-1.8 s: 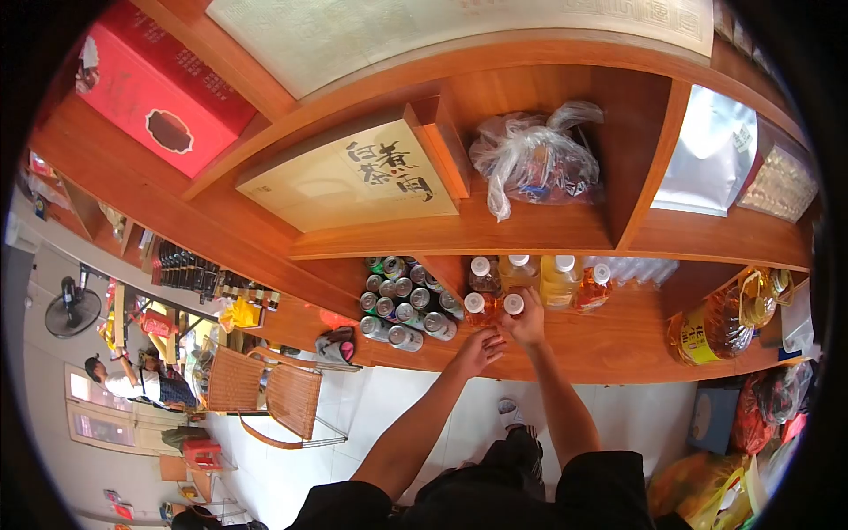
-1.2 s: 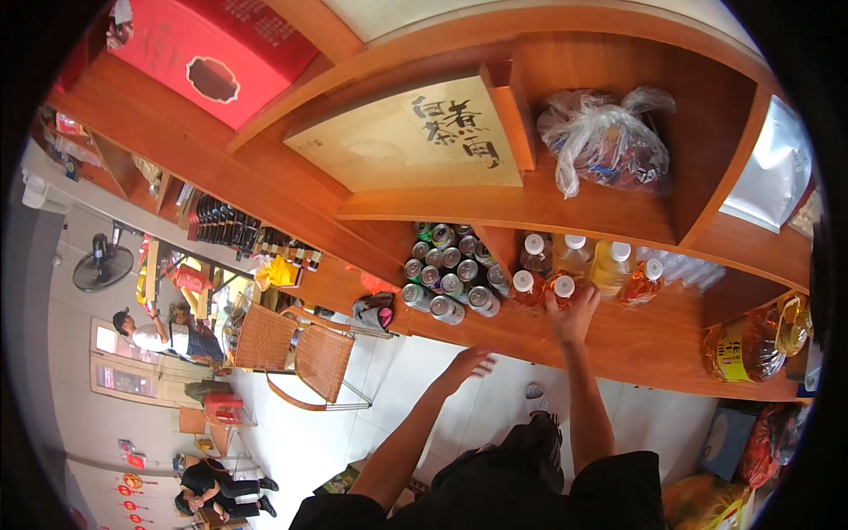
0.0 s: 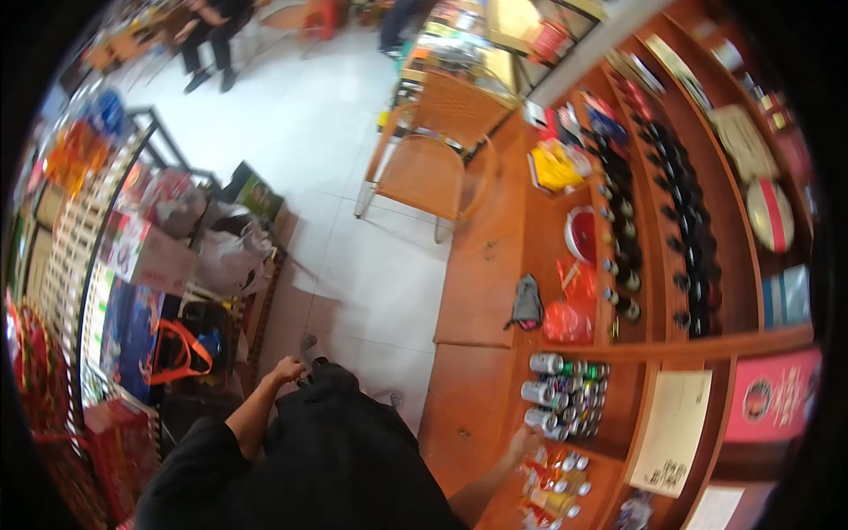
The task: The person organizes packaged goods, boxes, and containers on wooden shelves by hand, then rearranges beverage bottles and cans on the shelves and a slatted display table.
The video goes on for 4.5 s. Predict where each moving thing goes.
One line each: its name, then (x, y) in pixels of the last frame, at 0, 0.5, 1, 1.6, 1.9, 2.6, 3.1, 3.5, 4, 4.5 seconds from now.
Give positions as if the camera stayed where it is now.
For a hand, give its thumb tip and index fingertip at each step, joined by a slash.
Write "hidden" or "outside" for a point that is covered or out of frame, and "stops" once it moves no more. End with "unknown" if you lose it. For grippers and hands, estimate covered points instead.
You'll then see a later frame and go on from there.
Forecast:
orange iced tea bottle with white cap: (82, 154) (82, 154) (82, 154) (82, 154) (82, 154) (81, 145) (86, 150) (85, 146) (104, 149) (140, 145)
left hand: (303, 367)/(301, 373) (288, 349)/(292, 351) (246, 347)/(248, 343) (247, 262)/(244, 263) (223, 214)/(223, 217) (86, 175)/(80, 176) (95, 156)/(75, 159) (90, 155)/(78, 156) (76, 167)/(86, 144) (122, 166)/(141, 131)
right hand: (526, 423)/(537, 422) (347, 265)/(349, 250) (161, 224)/(150, 216) outside outside (60, 126)/(54, 124) (60, 148)/(54, 141) (61, 131)/(58, 117) (79, 95)/(79, 101) (99, 106)/(106, 93)

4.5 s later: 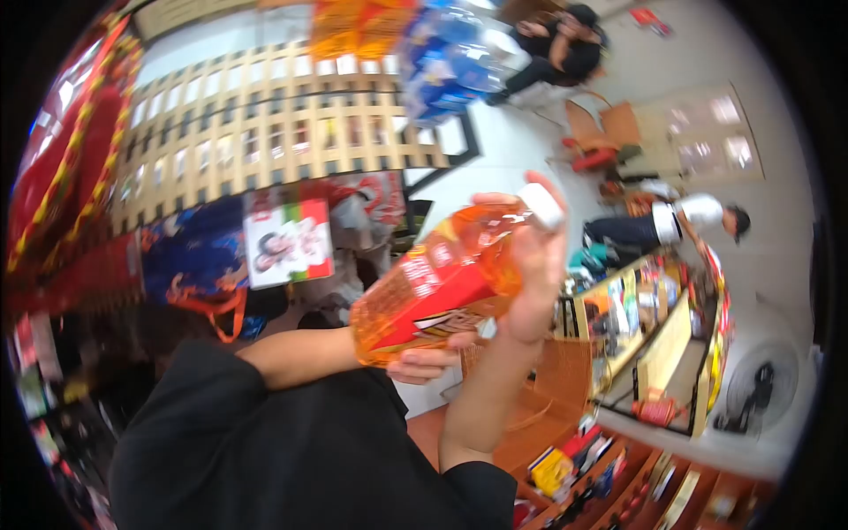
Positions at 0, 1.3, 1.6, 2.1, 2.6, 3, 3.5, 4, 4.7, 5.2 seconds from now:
orange iced tea bottle with white cap: (444, 282) (436, 456) (405, 466) (376, 496) outside outside outside outside outside hidden
left hand: (405, 288)/(473, 325) (440, 481)/(454, 449) (428, 460)/(430, 447) (401, 493)/(397, 477) outside (291, 526)/(292, 522) outside outside outside (340, 482)/(339, 477)
right hand: (516, 225)/(532, 173) (467, 472)/(464, 459) (433, 498)/(429, 485) outside/(389, 522) outside outside outside outside outside outside

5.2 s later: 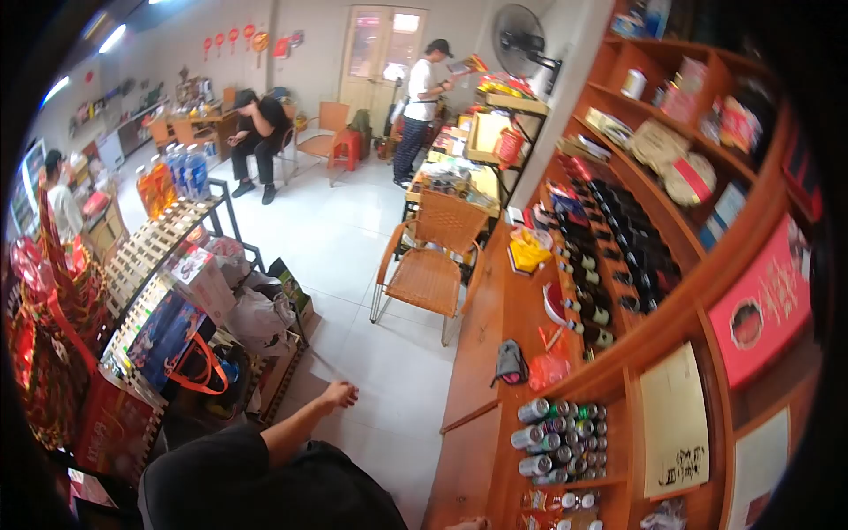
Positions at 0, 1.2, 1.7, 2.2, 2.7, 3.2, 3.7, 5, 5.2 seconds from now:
orange iced tea bottle with white cap: (150, 193) (150, 193) (150, 193) (150, 193) (150, 193) (148, 195) (152, 194) (269, 259) (283, 266)
left hand: (356, 387)/(358, 390) (188, 249)/(193, 252) (198, 217)/(197, 221) (169, 211)/(159, 217) (151, 204)/(130, 210) (158, 197)/(144, 199) (160, 203)/(148, 196) (250, 245)/(253, 250) (267, 246)/(270, 251)
right hand: (491, 503)/(497, 504) (302, 150)/(308, 131) (337, 94)/(334, 86) (231, 147)/(221, 145) (170, 151)/(163, 150) (137, 181)/(132, 174) (147, 183)/(139, 179) (293, 238)/(276, 247) (313, 254)/(296, 255)

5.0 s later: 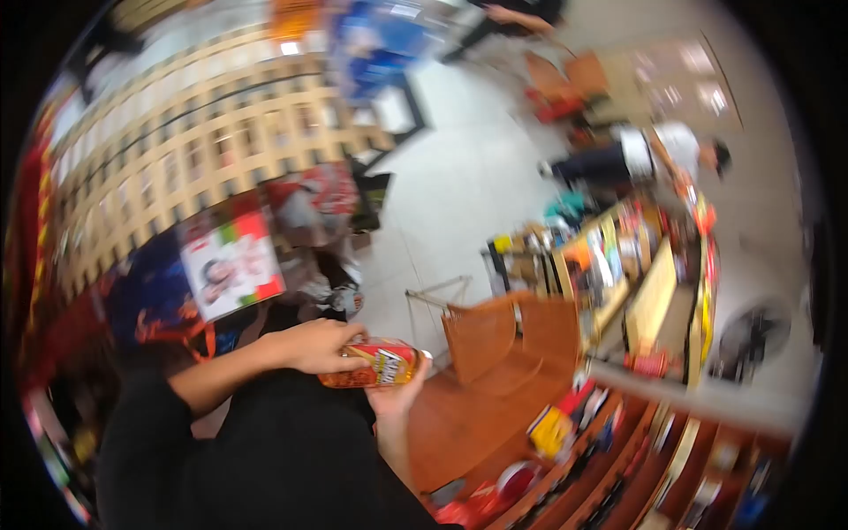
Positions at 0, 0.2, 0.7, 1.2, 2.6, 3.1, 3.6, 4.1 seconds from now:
orange iced tea bottle with white cap: (374, 364) (383, 392) (412, 476) outside outside outside stops
left hand: (364, 366)/(361, 338) (388, 391)/(384, 369) (402, 466)/(407, 460) outside outside outside outside outside
right hand: (429, 359)/(398, 343) (428, 397)/(410, 376) (436, 500)/(435, 488) outside outside outside outside outside

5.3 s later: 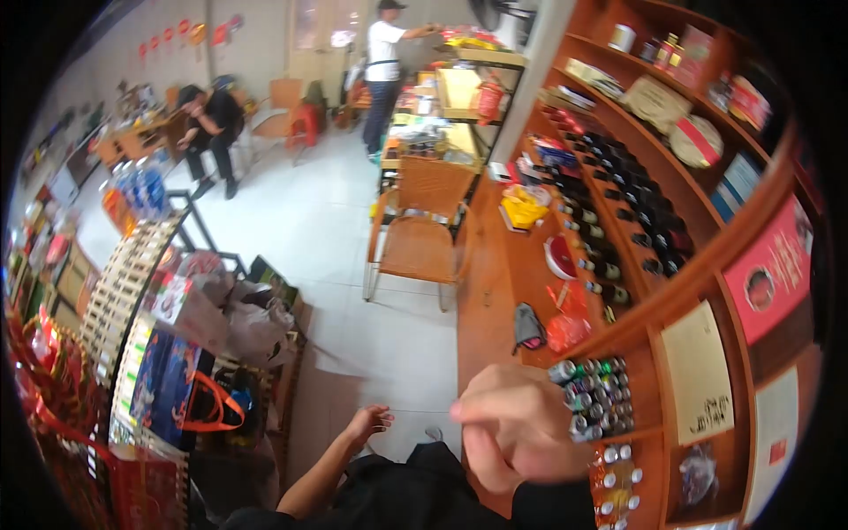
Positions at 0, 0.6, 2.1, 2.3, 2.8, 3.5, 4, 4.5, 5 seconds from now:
left hand: (381, 409)/(388, 408) (274, 374)/(279, 375) (129, 222)/(113, 232) (123, 219)/(104, 229) (130, 216)/(111, 219) stops
right hand: (468, 417)/(473, 415) (397, 97)/(368, 85) (121, 168)/(111, 167) (112, 174)/(103, 172) (109, 190)/(99, 186) stops

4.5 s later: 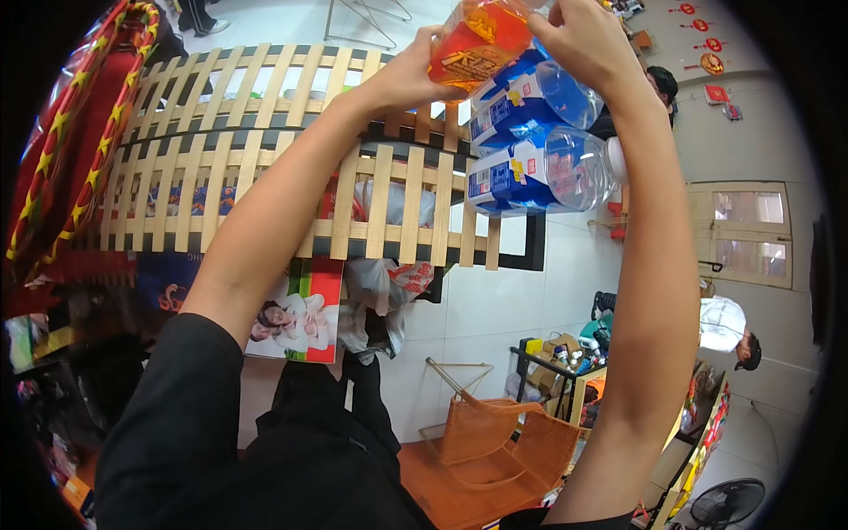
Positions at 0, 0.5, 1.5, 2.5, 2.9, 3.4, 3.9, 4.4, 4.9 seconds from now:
orange iced tea bottle with white cap: (480, 42) (481, 44) (482, 42) (488, 42) (492, 39) stops
right hand: (531, 8)/outside (522, 4)/outside (535, 12)/outside (684, 36)/(682, 8) (410, 208)/(434, 176) (400, 198)/(432, 172) (391, 250)/(406, 189) (392, 249)/(395, 220) (380, 251)/(392, 215)

